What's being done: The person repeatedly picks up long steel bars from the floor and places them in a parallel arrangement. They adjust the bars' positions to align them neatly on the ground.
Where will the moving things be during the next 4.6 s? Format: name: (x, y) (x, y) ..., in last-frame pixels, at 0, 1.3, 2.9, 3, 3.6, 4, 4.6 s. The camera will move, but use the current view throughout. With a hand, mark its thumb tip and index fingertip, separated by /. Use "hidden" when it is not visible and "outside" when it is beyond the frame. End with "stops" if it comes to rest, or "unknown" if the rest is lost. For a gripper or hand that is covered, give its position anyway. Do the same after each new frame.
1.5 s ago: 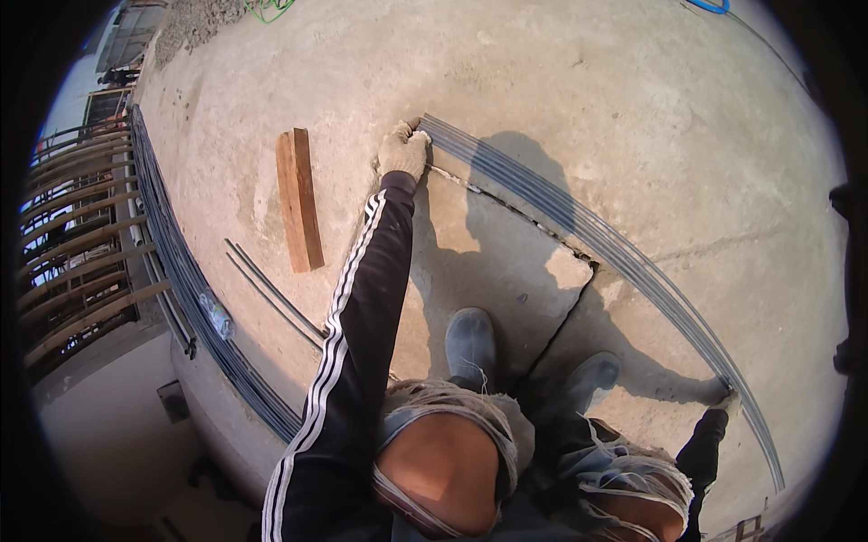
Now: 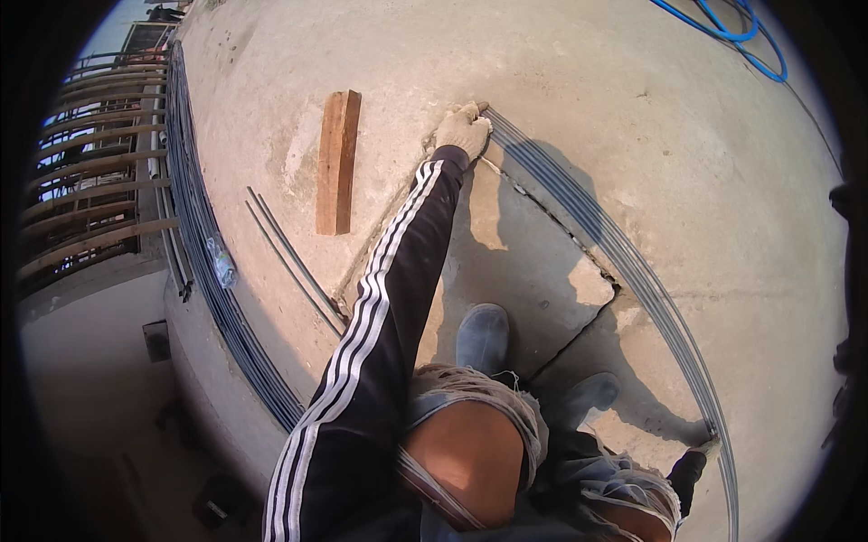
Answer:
long steel bar: (298, 282) (298, 282) outside outside (626, 533) (665, 500) (688, 443)
left hand: (484, 125)/(482, 106) (344, 382)/(349, 372) (304, 503)/(295, 503) (308, 507)/(301, 507) (456, 446)/(444, 443) (572, 411)/(567, 400) (642, 378)/(652, 377)
right hand: (723, 429)/(720, 433) (723, 395)/(729, 377) outside outside outside (681, 508)/(683, 505) (689, 450)/(691, 450)

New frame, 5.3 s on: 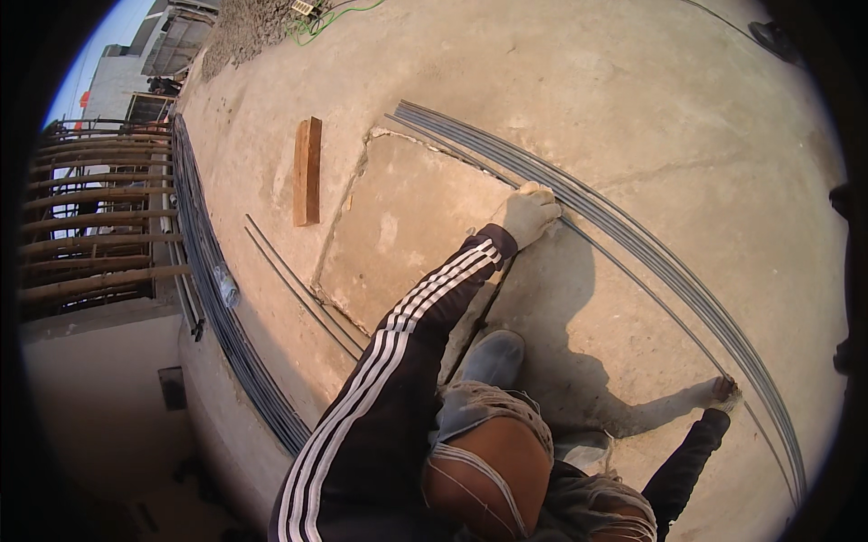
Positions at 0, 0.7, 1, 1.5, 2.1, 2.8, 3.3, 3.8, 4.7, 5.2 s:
long steel bar: (637, 280) (654, 296) (688, 332) (707, 354) (710, 338) (721, 335) (721, 335) hidden hidden hidden
long steel bar: (315, 316) (315, 316) (315, 316) (315, 316) (315, 316) (315, 316) (552, 502) (539, 528) outside outside
left hand: (552, 219)/(554, 215) (563, 224)/(565, 219) (554, 219)/(559, 210) (547, 211)/(560, 174) (553, 203)/(559, 171) (559, 197)/(564, 168) (557, 197)/(562, 172) (556, 193)/(563, 169) (717, 255)/(742, 226) unknown
right hand: (718, 386)/(725, 377) (738, 385)/(736, 383) (710, 413)/(709, 413) (735, 388)/(734, 392) (735, 388)/(741, 387) (554, 502)/(542, 505) (543, 495)/(539, 497) (529, 519)/(525, 520) outside unknown

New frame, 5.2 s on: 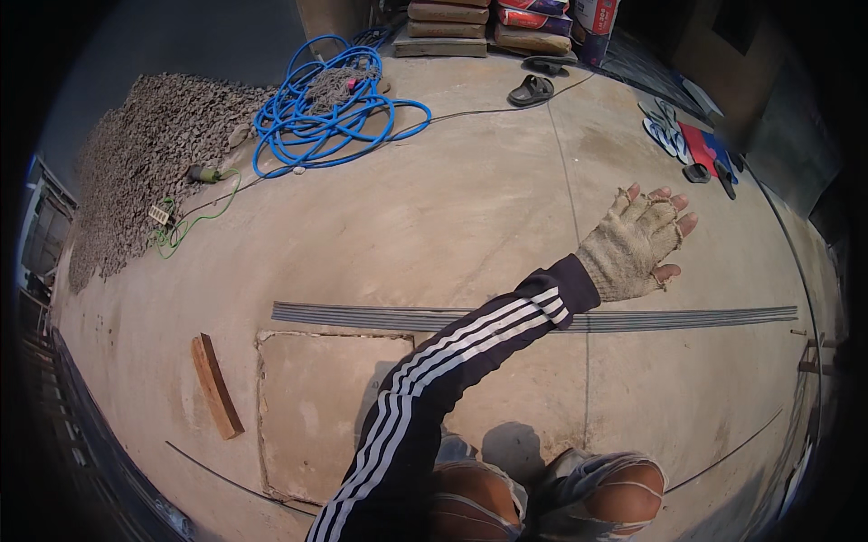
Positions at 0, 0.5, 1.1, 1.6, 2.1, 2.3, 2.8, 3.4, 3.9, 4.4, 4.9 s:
long steel bar: (751, 449) (692, 333) (651, 329) (612, 295) (620, 289) (620, 289) (591, 292) (523, 311) (518, 305) (494, 306) (470, 309)
left hand: (677, 275)/(694, 220) (602, 269)/(591, 246) (264, 256)/(265, 252) (284, 288)/(279, 288) (358, 287)/(348, 283) (413, 282)/(406, 277) (499, 288)/(496, 282) (447, 299)/(446, 295) (456, 307)/(458, 299) (363, 293)/(357, 290) (333, 298)/(326, 293)

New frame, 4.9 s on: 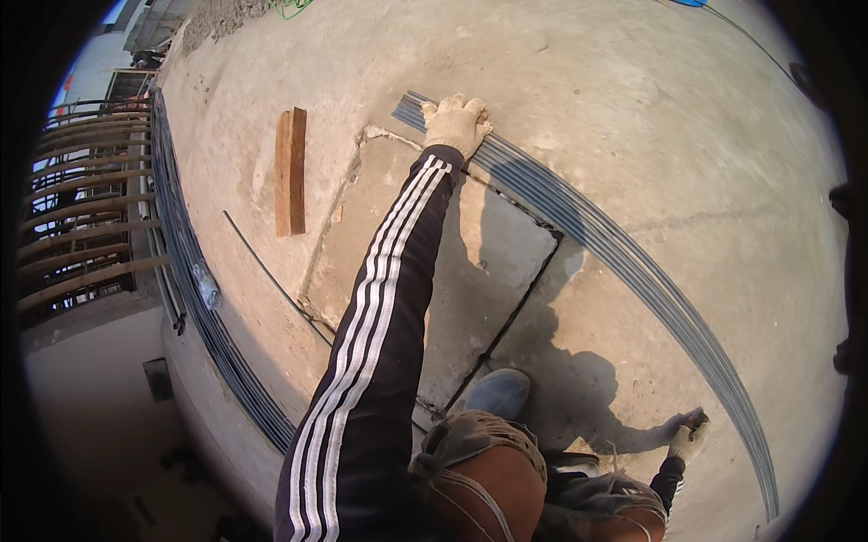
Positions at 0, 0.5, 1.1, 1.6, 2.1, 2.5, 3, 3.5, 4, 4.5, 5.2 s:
long steel bar: (635, 243) (654, 308) stops
long steel bar: (287, 298) (287, 298) (287, 298) (287, 298) (287, 298) (550, 505) (542, 514) outside outside outside outside
left hand: (484, 126)/(478, 114) (415, 98)/(396, 95) (393, 85)/(386, 93) (398, 77)/(387, 83) (412, 81)/(401, 80) (462, 58)/(453, 43) (481, 49)/(473, 38) (511, 58)/(507, 50) (582, 73)/(581, 66) (711, 278)/(715, 269) outside
right hand: (692, 418)/(701, 411) (679, 428)/(694, 418) (670, 422)/(683, 416) (672, 428)/(687, 426) (532, 490)/(526, 495) (538, 497)/(538, 497) (536, 507)/(530, 506) outside/(539, 536) outside outside/(598, 541) outside

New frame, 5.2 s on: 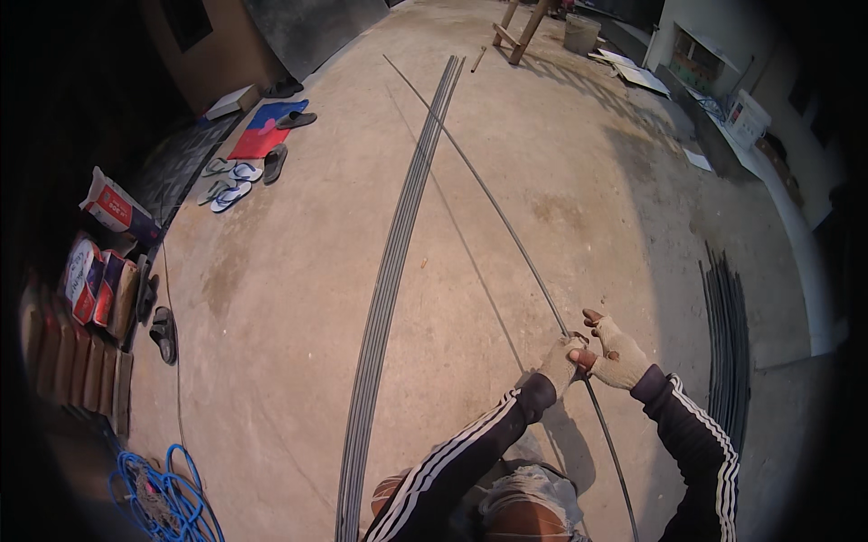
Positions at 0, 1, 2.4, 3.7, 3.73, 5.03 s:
long steel bar: (412, 371) (412, 371) (412, 371) (412, 371) (412, 371) (400, 389)
long steel bar: (566, 335) outside (297, 368) (331, 411) (332, 411) (314, 495)
left hand: (580, 338)/(584, 341) (484, 335)/(479, 312) (290, 502)/(305, 489) (326, 541)/outside (325, 541)/outside (342, 530)/(336, 526)
right hand: (578, 360)/(593, 311) (719, 329)/(720, 321) (325, 331)/(316, 340) (341, 412)/(338, 412) (340, 413)/(337, 413) (365, 373)/(357, 376)

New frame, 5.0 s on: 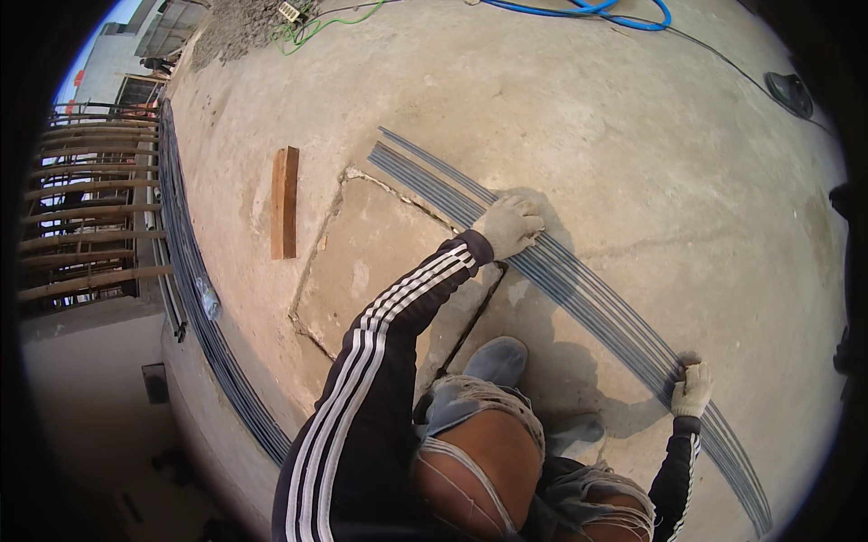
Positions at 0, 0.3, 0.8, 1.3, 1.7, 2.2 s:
long steel bar: (621, 306) (620, 306) (625, 314) (621, 314) (603, 324) (617, 319)
long steel bar: (627, 304) (622, 303) (624, 308) (623, 309) (652, 342) (666, 357)
right hand: (685, 383)/(688, 372) (686, 384)/(689, 375) (690, 391)/(693, 381) (688, 396)/(689, 385) (673, 386)/(678, 374) (664, 383)/(676, 372)

